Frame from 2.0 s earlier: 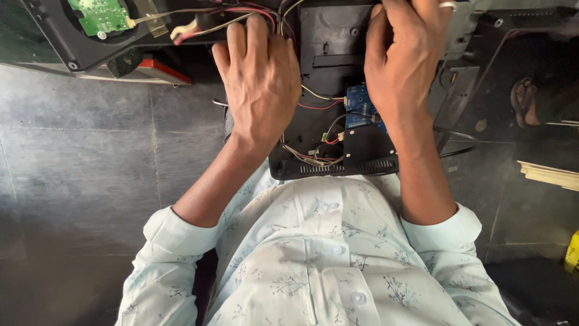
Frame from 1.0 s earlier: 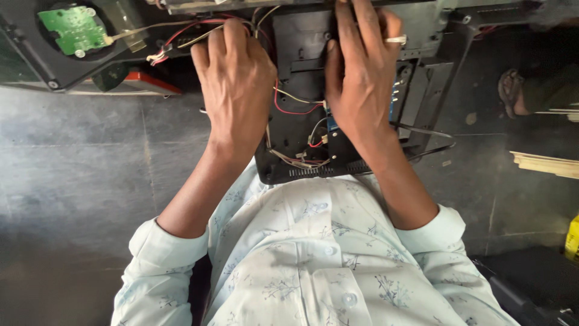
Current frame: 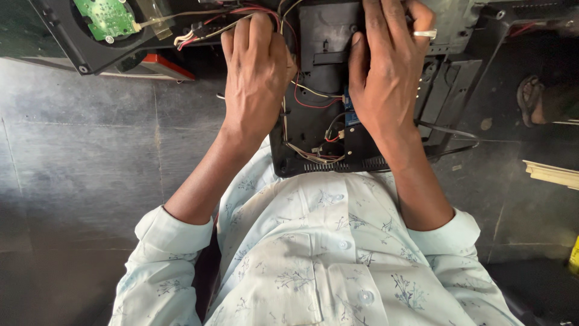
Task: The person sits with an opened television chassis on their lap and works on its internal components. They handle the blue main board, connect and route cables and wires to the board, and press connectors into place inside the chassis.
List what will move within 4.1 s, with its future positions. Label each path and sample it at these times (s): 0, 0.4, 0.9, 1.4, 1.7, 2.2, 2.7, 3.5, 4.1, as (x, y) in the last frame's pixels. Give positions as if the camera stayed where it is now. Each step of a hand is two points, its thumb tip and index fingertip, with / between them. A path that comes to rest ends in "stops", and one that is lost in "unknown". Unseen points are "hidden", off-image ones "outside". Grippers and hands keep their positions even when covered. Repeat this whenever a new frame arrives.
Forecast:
black television chassis with blue board: (346, 60) (341, 59) (348, 58) (345, 59) (356, 59) (362, 69) (360, 71) (360, 71) (339, 65)
black power cord: (470, 137) (470, 137) (470, 137) (470, 137) (470, 137) (470, 137) (471, 150) (462, 108) (422, 123)
left hand: (282, 56)/(276, 51) (293, 66)/(281, 66) (292, 81)/(288, 74) (303, 87)/(286, 73) (305, 82)/(291, 69) (302, 91)/(293, 84) (348, 175)/(350, 153) (368, 206)/(368, 192) (325, 183)/(328, 189)
right hand: (366, 42)/outside (343, 78)/(345, 55) (305, 102)/(318, 91) (333, 103)/(326, 90) (331, 119)/(331, 107) (444, 159)/(455, 150) (444, 162)/(443, 155) (489, 107)/(458, 104) (455, 118)/(421, 127)

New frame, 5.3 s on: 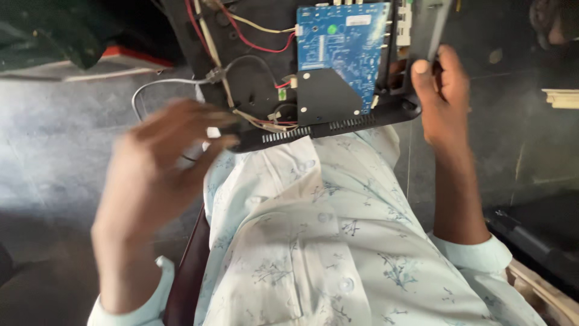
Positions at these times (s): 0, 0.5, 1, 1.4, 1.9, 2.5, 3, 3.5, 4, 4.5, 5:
black television chassis with blue board: (294, 50) (302, 53) (297, 39) (300, 59) (295, 64) (298, 60) (292, 68) stops
black power cord: (140, 93) (129, 87) (131, 86) (134, 86) (135, 87) (136, 91) (123, 101) stops
red and cream wire pair with small connector: (206, 50) (206, 50) (206, 50) (209, 103) (210, 110) (225, 133) (199, 165) (195, 171) (250, 148) (231, 160) (236, 159)
left hand: (218, 148)/(218, 136) (233, 118)/(211, 131) (225, 115)/(209, 121) (218, 116)/(201, 127) (219, 116)/(203, 128) (221, 117)/(204, 125) (257, 122)/(247, 125) (278, 112)/(267, 114) (272, 103)/(274, 95) (280, 108)/(271, 98) (267, 112)/(270, 105)
right hand: (420, 59)/(410, 62) (423, 64)/(422, 89) (397, 97)/(400, 88) (362, 121)/(370, 92) (354, 111)/(372, 110) (362, 141)/(361, 128) (353, 154)/(353, 152) (320, 184)/(320, 174) (329, 151)/(316, 144) (307, 190)/(295, 179) (304, 188)/(293, 172)

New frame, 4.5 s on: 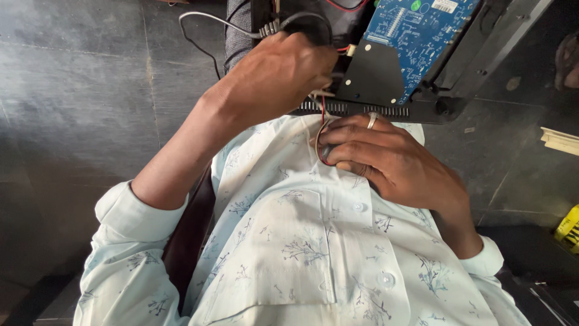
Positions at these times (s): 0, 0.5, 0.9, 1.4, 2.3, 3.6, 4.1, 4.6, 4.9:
red and cream wire pair with small connector: (321, 127) (321, 128) (328, 97) (317, 93) (349, 113) (350, 110) (295, 66) (246, 128) (253, 89)
gray cable with wide white connector: (326, 93) (333, 84) (317, 101) (313, 87) (340, 85) (358, 82) (354, 80) (334, 86) (270, 88)
left hand: (328, 82)/(321, 68) (313, 82)/(320, 75) (301, 100)/(324, 68) (301, 94)/(298, 77) (305, 94)/(314, 79) (312, 83)/(314, 72) (289, 69)/(266, 69) (269, 154)/(261, 147) (267, 115)/(248, 119)
right hand: (337, 174)/(327, 160) (335, 171)/(328, 153) (351, 107)/(360, 96) (336, 81)/(325, 69) (363, 77)/(367, 71) (411, 83)/(417, 80) (415, 78)/(421, 80) (381, 92)/(372, 88) (321, 113)/(312, 93)

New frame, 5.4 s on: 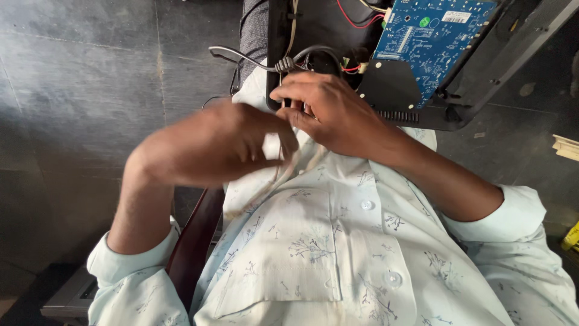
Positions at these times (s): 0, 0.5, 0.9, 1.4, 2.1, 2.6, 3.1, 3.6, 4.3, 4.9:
black power cord: (215, 49) (286, 69) (287, 70) (257, 74) (313, 47) (221, 77) stops
red and cream wire pair with small connector: (280, 179) (293, 132) (294, 132) (305, 132) (314, 114) (327, 103) (317, 132) (311, 135) (340, 14) outside
gray cable with wide white connector: (291, 45) (293, 82) (286, 84) (287, 77) (300, 83) (294, 63) (299, 80) (294, 80) (281, 56) (279, 45)
left hand: (276, 164)/(284, 157) (277, 55)/(264, 50) (273, 61)/(258, 52) (277, 71)/(265, 48) (288, 53)/(271, 77) (286, 33)/(262, 43) (288, 14)/(272, 1) (282, 33)/outside (283, 35)/outside outside
right hand: (281, 112)/(272, 92) (303, 103)/(293, 87) (294, 102)/(279, 100) (308, 106)/(292, 92) (321, 65)/(317, 50) (301, 40)/(310, 42) (305, 39)/(306, 32) (301, 40)/(290, 17) (348, 13)/outside (311, 12)/outside

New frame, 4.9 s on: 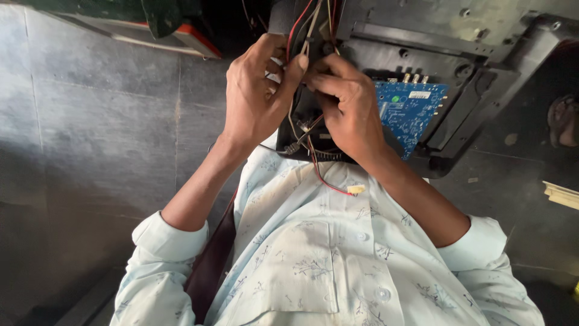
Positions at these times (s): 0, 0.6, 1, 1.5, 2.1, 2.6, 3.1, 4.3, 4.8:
red and cream wire pair with small connector: (294, 41) (294, 52) (296, 49) (210, 58) (281, 87) (248, 71) (247, 64) (289, 84) (287, 89)
gray cable with wide white connector: (292, 118) (333, 108) (281, 133) stops
left hand: (297, 58)/(289, 48) (289, 42)/(290, 45) (297, 70)/(297, 74) (226, 81)/(228, 79) (265, 161)/(263, 154) (291, 166)/(282, 161) (260, 143)/(254, 143) (263, 140)/(255, 144) outside
right hand: (315, 91)/(303, 77) (324, 36)/(318, 13) (311, 19)/outside (281, 95)/(263, 55) (307, 28)/outside outside outside (311, 1)/outside outside

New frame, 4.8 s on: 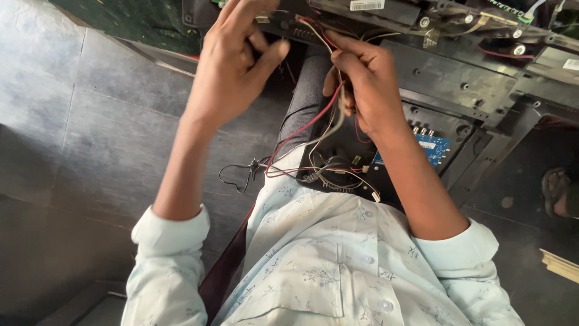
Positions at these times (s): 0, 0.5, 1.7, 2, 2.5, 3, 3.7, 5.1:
red and cream wire pair with small connector: (312, 125) (295, 116) (309, 74) (286, 100) (310, 75) (307, 77) (290, 90) hidden
left hand: (280, 47)/(271, 11) (294, 30)/(293, 23) (300, 20)/(288, 22) (304, 24)/(289, 18) (298, 21)/(290, 17) (295, 23)/(291, 20) (289, 28)/(287, 23) unknown
right hand: (337, 56)/(322, 32) (339, 52)/(326, 28) (328, 28)/(331, 26) (326, 34)/(326, 19) (321, 30)/(325, 20) (327, 31)/(330, 33) (325, 23)/(333, 30) (356, 168)/(352, 153)

